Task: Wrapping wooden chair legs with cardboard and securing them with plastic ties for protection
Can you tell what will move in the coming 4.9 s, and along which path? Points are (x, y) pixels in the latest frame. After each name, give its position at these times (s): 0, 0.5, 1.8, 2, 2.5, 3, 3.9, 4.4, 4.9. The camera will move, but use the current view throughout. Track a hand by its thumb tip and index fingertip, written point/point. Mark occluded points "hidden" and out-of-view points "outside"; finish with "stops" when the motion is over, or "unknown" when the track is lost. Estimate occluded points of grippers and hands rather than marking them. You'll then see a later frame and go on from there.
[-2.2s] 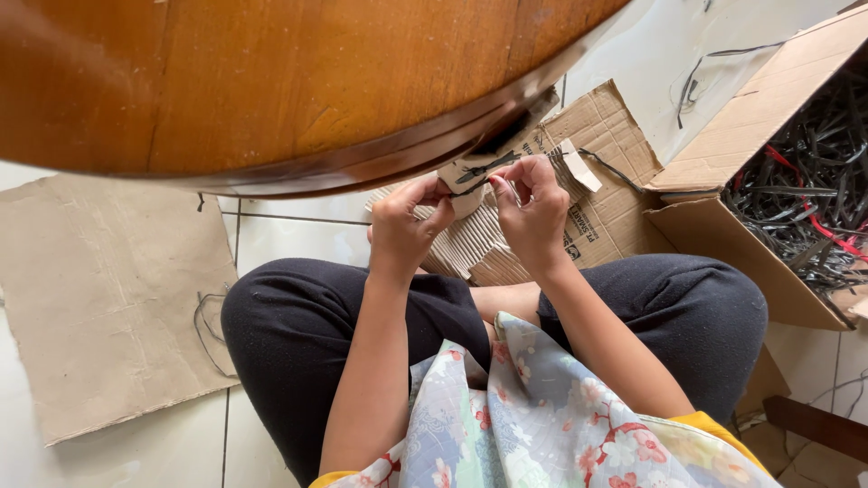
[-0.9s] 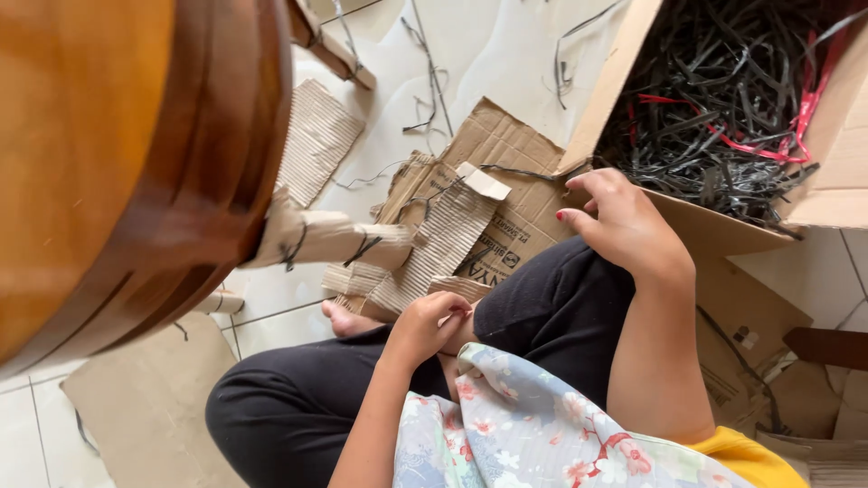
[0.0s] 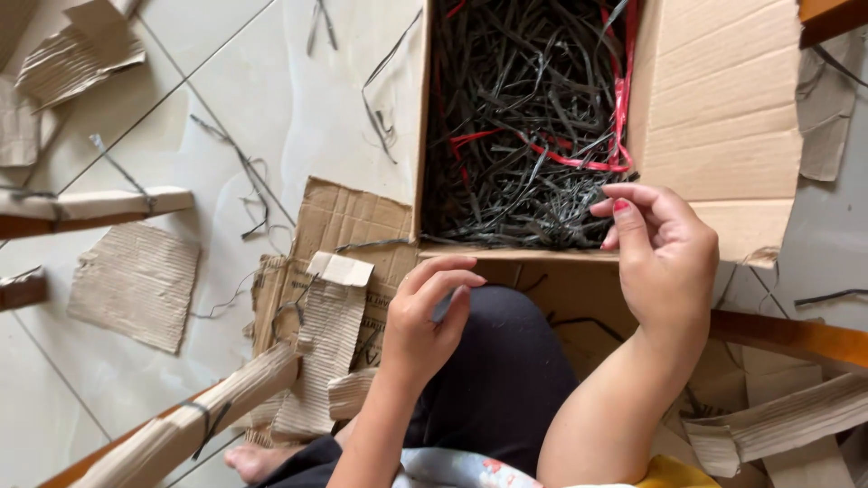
bunch of black and red plastic ties: (481, 165) (481, 165) (490, 131) (490, 133) (323, 315) (328, 352) (315, 341) (298, 366) (298, 366)
single black plastic tie: hidden hidden hidden hidden hidden hidden hidden (277, 313) (267, 369)
left hand: (461, 287)/(478, 286) (522, 227)/(510, 173) (481, 178)/(473, 144) (462, 208)/(473, 178) (329, 422)/(333, 406) (304, 451)/(289, 404) (318, 399)/(328, 373) (287, 433)/(287, 411) (242, 404)/(246, 395)
right hand: (620, 202)/(606, 191) (577, 226)/(565, 193) (518, 227)/(534, 165) (489, 236)/(505, 134) (348, 382)/(313, 391) (371, 391)/(320, 373) (331, 348)/(324, 351) (289, 312)/(280, 311) (249, 339)/(242, 340)

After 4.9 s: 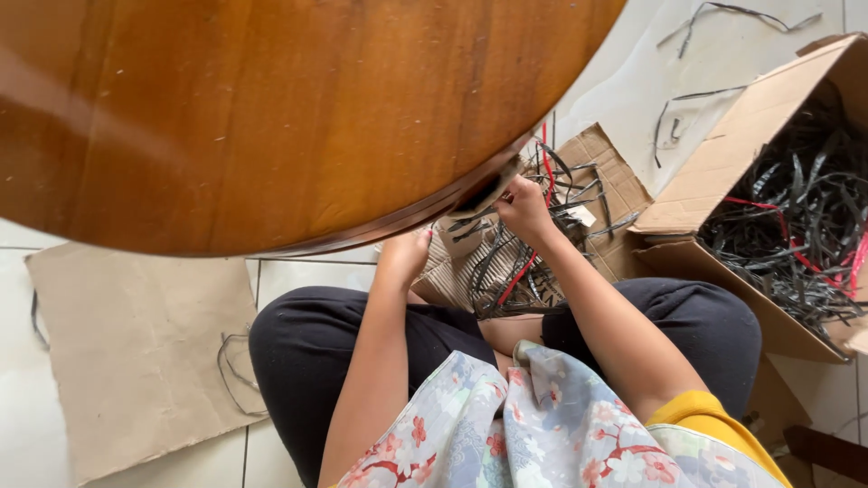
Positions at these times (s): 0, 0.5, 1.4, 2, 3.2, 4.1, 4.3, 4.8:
single black plastic tie: (471, 226) (463, 223) (475, 262) (459, 248) (464, 262) (463, 249) stops
left hand: (425, 237)/(419, 235) (442, 262)/(446, 256) (461, 264)/(468, 264) (460, 261)/(467, 266) (465, 273)/(462, 259) (440, 256)/(450, 258) (435, 251)/(441, 253) (455, 255)/(453, 252)
right hand: (486, 193)/(485, 189) (483, 222)/(476, 217) (478, 280)/(472, 280) (467, 263)/(460, 259) (476, 268)/(468, 266) (497, 237)/(487, 239) (493, 240)/(486, 240) (488, 253)/(485, 249)

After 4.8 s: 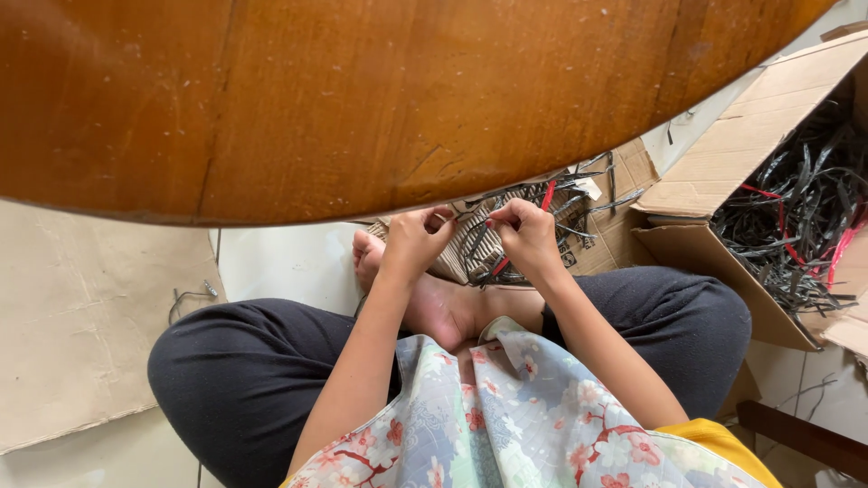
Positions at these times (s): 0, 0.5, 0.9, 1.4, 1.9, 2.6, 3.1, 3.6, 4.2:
single black plastic tie: (469, 209) (470, 218) (466, 232) (470, 226) (466, 222) (469, 218) (463, 221) (464, 223) (464, 231)
left hand: (456, 220)/(452, 217) (467, 219)/(466, 212) (468, 222)/(463, 211) (472, 224)/(464, 208) (472, 225)/(468, 213) (471, 217)/(464, 206) (465, 217)/(457, 210) (468, 215)/(442, 199) (456, 216)/(435, 196)
right hand: (491, 221)/(489, 216) (484, 240)/(484, 229) (460, 249)/(464, 244) (480, 228)/(477, 226) (466, 235)/(469, 225) (469, 222)/(470, 218) stops

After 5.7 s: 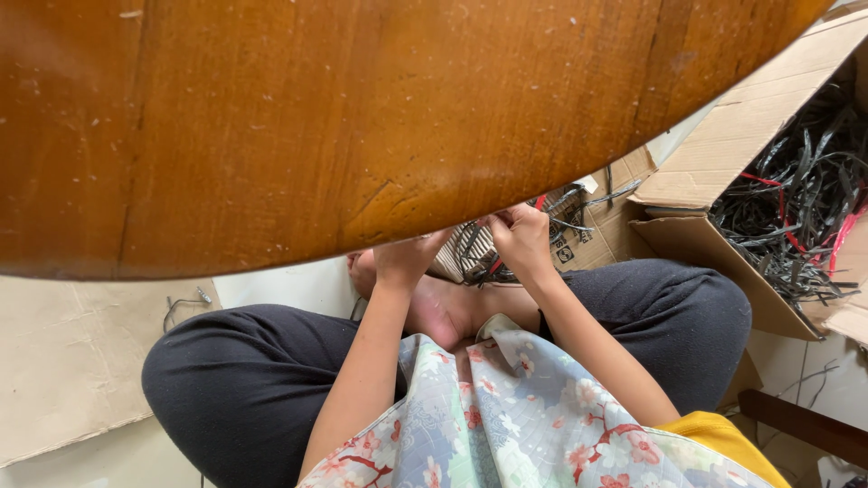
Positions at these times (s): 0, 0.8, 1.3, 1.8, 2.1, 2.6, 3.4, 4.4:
bunch of black and red plastic ties: (549, 217) (549, 217) (575, 178) (556, 188) (552, 195) (562, 184) (528, 201) outside
single black plastic tie: (472, 222) (479, 206) (484, 196) stops
corrugated cardboard strip: (468, 247) (468, 247) (468, 247) (468, 247) (468, 247) (468, 247) (487, 240) (673, 453)
left hand: (449, 210)/(427, 228) (507, 263)/(473, 215) (512, 264)/(509, 221) (505, 263)/(507, 236) (480, 216)/(432, 191) (476, 186)/(451, 173) (464, 246)/(394, 236) (573, 434)/(536, 362)
right hand: (486, 213)/(481, 213) (549, 194)/(608, 178) (510, 196)/(585, 188) (499, 203)/(533, 199) (501, 208)/(527, 196) (518, 209)/(536, 199) (481, 254)/(507, 216) (632, 390)/(646, 344)

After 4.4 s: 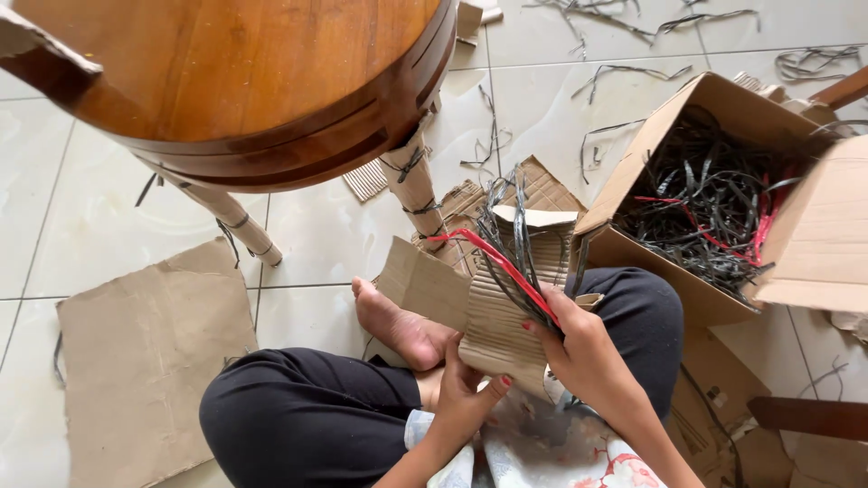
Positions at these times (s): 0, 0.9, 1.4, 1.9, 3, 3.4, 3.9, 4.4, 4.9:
bunch of black and red plastic ties: (522, 278) outside outside outside outside outside outside outside (796, 327)
corrugated cardboard strip: (499, 301) (594, 430) outside outside (819, 468) (813, 416) (784, 381) (752, 300) (748, 303)
open cardboard box of plastic ties: (705, 197) (705, 197) (705, 197) (705, 197) (705, 197) (706, 193) (683, 106) (696, 110) (696, 110)
left hand: (508, 378)/(479, 335) outside/(535, 444) outside outside/(737, 474) (762, 377)/(766, 371) (693, 334)/(715, 323) (647, 257)/(645, 228) (697, 307)/(690, 282) (737, 288)/(738, 275)
right hand: (532, 324)/(532, 287) outside/(680, 446) outside outside (839, 483)/outside (806, 440)/(823, 431) (779, 421)/(799, 413) (741, 326)/(771, 322) (678, 349)/(710, 342)

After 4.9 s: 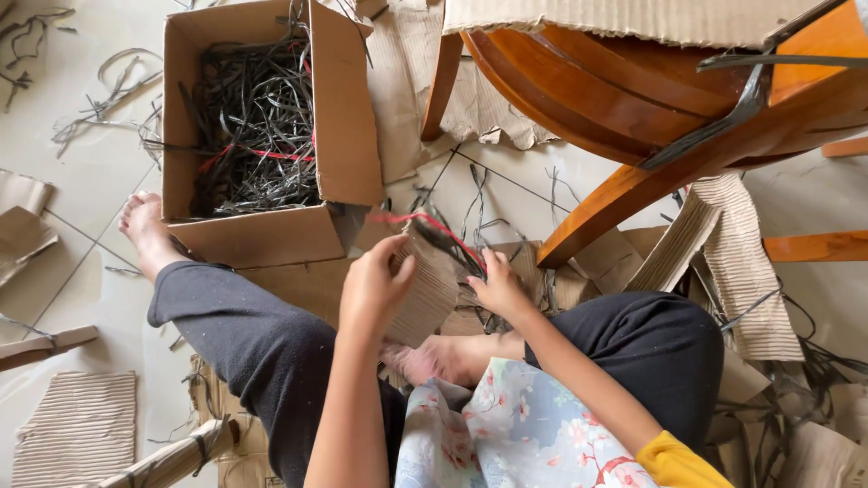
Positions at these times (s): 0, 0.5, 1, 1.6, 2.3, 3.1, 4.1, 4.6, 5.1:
bunch of black and red plastic ties: (468, 251) (504, 282) (504, 282) (504, 282) (504, 282) (444, 264) (423, 272) stops
corrugated cardboard strip: (418, 285) (435, 314) (460, 258) (396, 201) (471, 217) (561, 208) (617, 279) (594, 236) (526, 233)
left hand: (412, 264)/(408, 244) (430, 262)/(438, 250) (410, 248)/(412, 215) (369, 223)/(377, 245) (426, 242)/(427, 259) (500, 316)/(488, 271) (539, 275)/(533, 264) (553, 264)/(542, 241) (498, 260)/(495, 254)
right hand: (469, 281)/(481, 251) (458, 301)/(460, 247) (457, 246)/(470, 252) (471, 289)/(464, 272) (522, 273)/(504, 248) (584, 246)/(593, 253) (620, 274)/(617, 267) (583, 225)/(599, 215) (530, 221)/(542, 213)

